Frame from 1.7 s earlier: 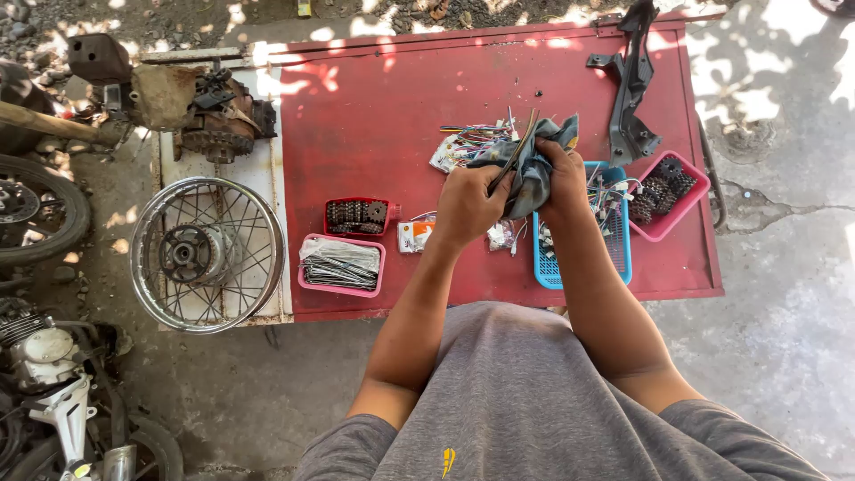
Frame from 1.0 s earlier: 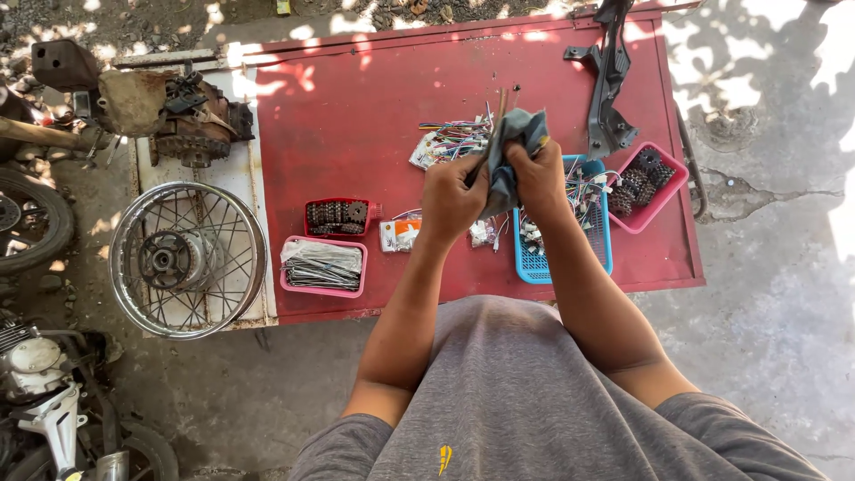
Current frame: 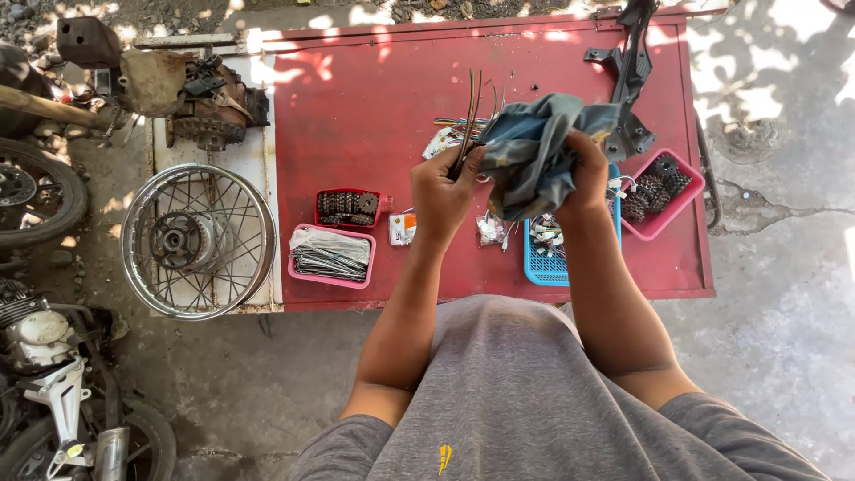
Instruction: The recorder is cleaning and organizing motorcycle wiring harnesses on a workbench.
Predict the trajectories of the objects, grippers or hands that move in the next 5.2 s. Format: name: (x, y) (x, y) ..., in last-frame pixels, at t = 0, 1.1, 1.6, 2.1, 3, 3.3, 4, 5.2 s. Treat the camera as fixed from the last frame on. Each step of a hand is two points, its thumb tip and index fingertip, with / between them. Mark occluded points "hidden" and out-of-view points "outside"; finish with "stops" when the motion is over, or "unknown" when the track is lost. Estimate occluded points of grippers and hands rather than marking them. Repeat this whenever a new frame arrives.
blue-grey cleaning rag: (537, 150) (573, 148) (664, 139) (550, 176) (551, 170) (560, 154) (581, 163) (620, 213)
black-sleeved wiring harness with thin wires: (466, 136) (544, 147) (517, 186) (531, 130) (530, 134) (538, 144) (518, 130) (588, 146)
left hand: (476, 150)/(479, 155) (536, 166)/(531, 169) (540, 181)/(535, 189) (541, 151)/(540, 157) (533, 158)/(527, 168) (536, 167)/(529, 180) (524, 142)/(527, 151) (583, 157)/(583, 174)
right hand: (572, 132)/(564, 127) (578, 130)/(576, 135) (728, 119)/(706, 121) (550, 158)/(556, 157) (549, 147)/(550, 159) (572, 128)/(573, 142) (617, 128)/(606, 143) (644, 189)/(643, 190)

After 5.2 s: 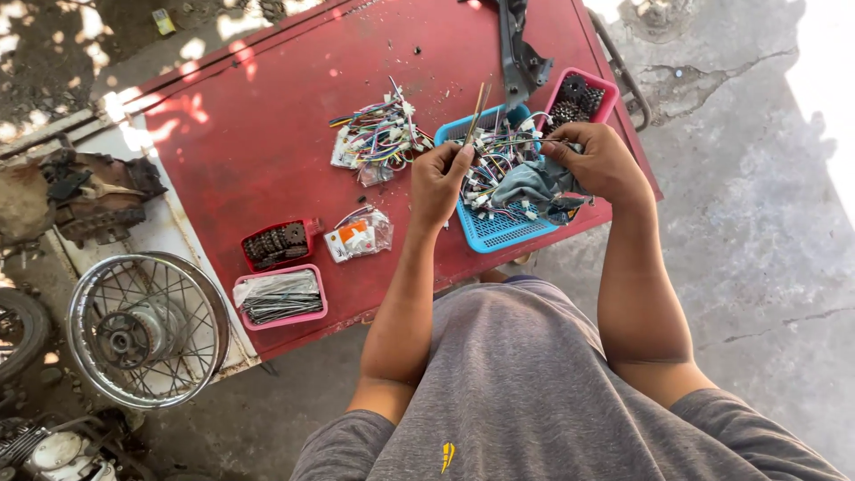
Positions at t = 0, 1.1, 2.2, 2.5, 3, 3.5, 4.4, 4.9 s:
blue-grey cleaning rag: (532, 184) (415, 162) (377, 184) (386, 184) (393, 183) (395, 180) (417, 165) (416, 166)
black-sleeved wiring harness with thin wires: (473, 131) (385, 140) (348, 152) (361, 153) (376, 147) (356, 157) (399, 147) (412, 141)
left hand: (468, 149)/(476, 164) (387, 156)/(392, 156) (345, 164)/(348, 164) (358, 163)/(363, 162) (375, 164)/(373, 162) (348, 162)/(358, 161) (386, 169)/(389, 157) (391, 166)/(390, 154)
right hand: (545, 153)/(545, 152) (419, 146)/(417, 119) (371, 185)/(362, 168) (378, 188)/(372, 173) (386, 187)/(380, 169) (395, 178)/(392, 167) (419, 147)/(421, 153) (412, 156)/(407, 140)

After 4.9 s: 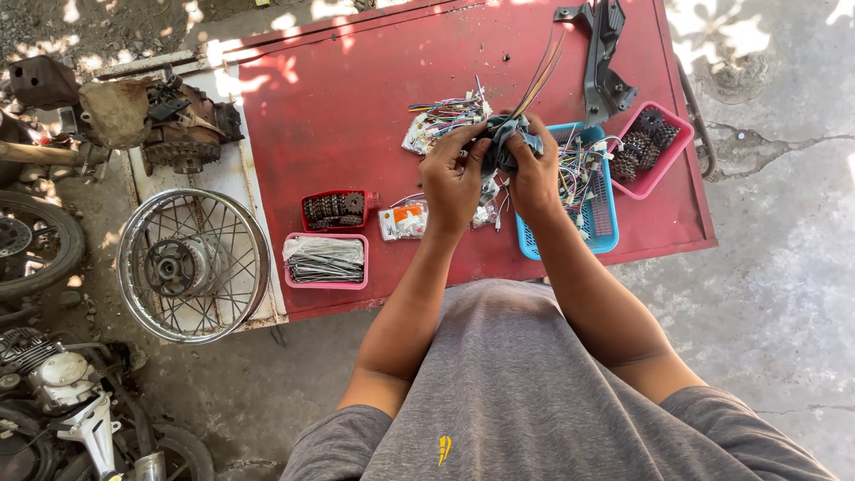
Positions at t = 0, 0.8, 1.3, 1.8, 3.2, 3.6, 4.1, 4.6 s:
black-sleeved wiring harness with thin wires: (510, 118) (497, 126) (503, 126) (505, 124) (503, 129) (500, 124) (488, 124) (489, 126)
left hand: (487, 135)/(489, 124) (485, 140)/(487, 130) (492, 139)/(491, 128) (496, 143)/(492, 140) (485, 140)/(487, 130) (491, 149)/(486, 135) (483, 142)/(476, 140) (471, 124)/(479, 162)
right hand: (504, 134)/(503, 119) (498, 132)/(500, 135) (502, 136)/(499, 137) (506, 139)/(501, 141) (499, 140)/(504, 142) (503, 135)/(501, 143) (496, 134)/(498, 136) (493, 140)/(493, 142)

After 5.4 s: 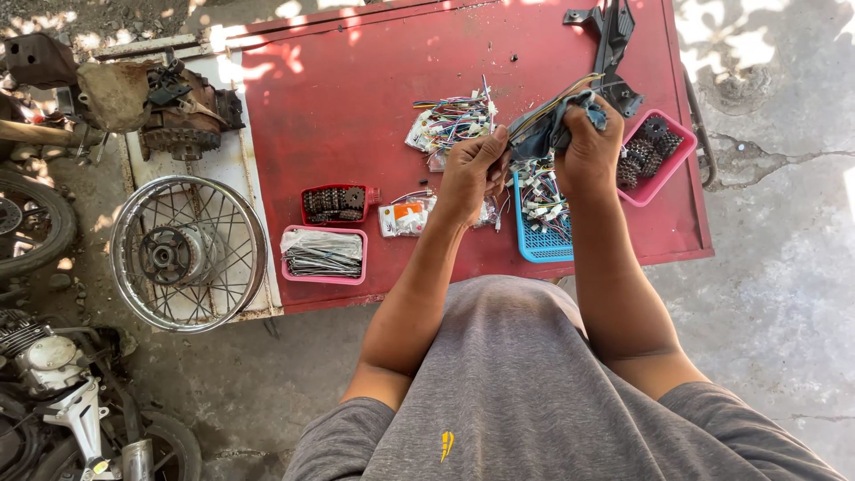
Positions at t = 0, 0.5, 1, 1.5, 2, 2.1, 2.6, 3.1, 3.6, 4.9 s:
blue-grey cleaning rag: (550, 127) (613, 121) (515, 137) (520, 138) (546, 124) (554, 123) (600, 115) (553, 138) (536, 138) (591, 128)
black-sleeved wiring harness with thin wires: (521, 124) (470, 107) (499, 114) (508, 118) (528, 121) (536, 118) (524, 131) (512, 119) (520, 118) (546, 134)
left hand: (499, 125)/(502, 169) (440, 116)/(449, 151) (474, 116)/(482, 158) (486, 120)/(492, 162) (509, 132)/(512, 173) (513, 130)/(516, 173) (495, 142)/(498, 176) (485, 122)/(503, 164) (490, 124)/(493, 171) (512, 139)/(512, 182)
right hand: (562, 109)/(568, 115) (696, 89)/(684, 93) (501, 129)/(503, 138) (502, 139)/(502, 143) (550, 115)/(545, 120) (557, 108)/(558, 114) (649, 94)/(641, 88) (553, 118)/(554, 127) (514, 136)/(517, 144) (632, 101)/(625, 89)

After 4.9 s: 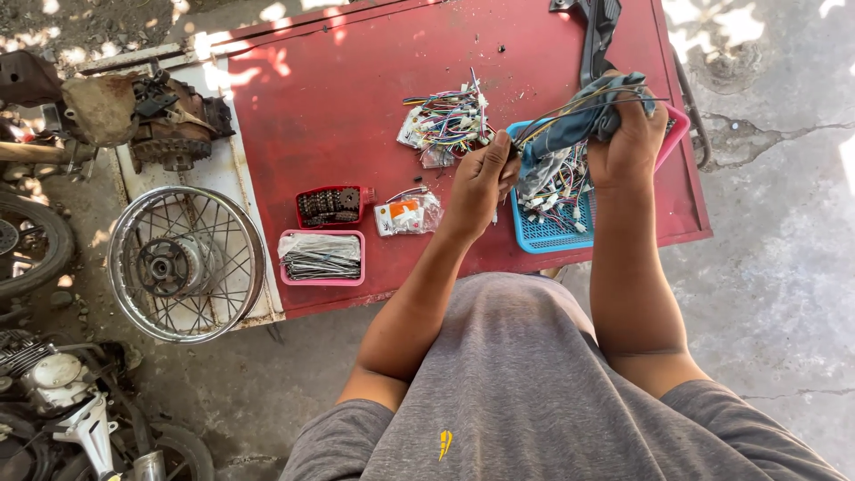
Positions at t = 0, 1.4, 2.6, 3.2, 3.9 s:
blue-grey cleaning rag: (581, 120) (561, 111) (553, 124) (650, 126) (527, 142)
black-sleeved wiring harness with thin wires: (534, 130) (537, 124) (536, 127) (482, 109) (515, 115)
left hand: (500, 136)/(502, 180) (503, 127)/(514, 172) (498, 126)/(497, 175) (453, 117)/(453, 163) (483, 124)/(477, 175)
right hand: (621, 90)/(614, 79) (570, 83)/(570, 99) (565, 100)/(565, 111) (720, 92)/(707, 78) (502, 139)/(511, 141)

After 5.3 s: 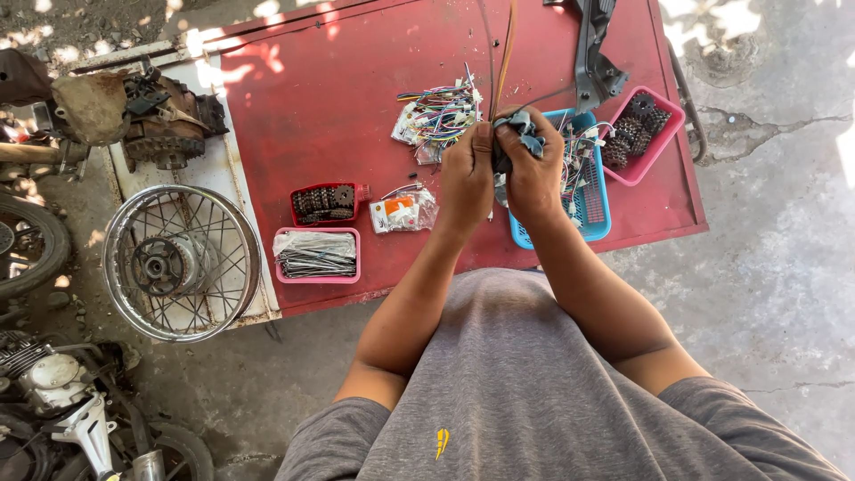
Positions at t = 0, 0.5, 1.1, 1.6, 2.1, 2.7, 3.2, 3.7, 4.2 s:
blue-grey cleaning rag: (516, 134) (558, 116) (600, 111) (534, 146) (532, 143) (535, 140) (530, 145) (531, 150) (525, 145)
black-sleeved wiring harness with thin wires: (493, 107) (546, 129) (511, 122) (513, 119) (512, 119) (509, 123) (507, 122) (517, 123) (518, 121)
left hand: (483, 122)/(497, 156) (530, 134)/(524, 175) (485, 129)/(490, 170) (484, 122)/(491, 171) (482, 122)/(489, 170) (480, 121)/(485, 172) (477, 120)/(493, 173) (487, 122)/(499, 176) (499, 127)/(497, 167)
right hand: (497, 132)/(495, 125) (560, 94)/(561, 108) (665, 73)/(644, 66) (520, 111)/(524, 126) (516, 114)/(524, 134) (525, 117)/(520, 114) (492, 146)/(503, 133) (503, 144)/(510, 130) (516, 138)/(512, 136)

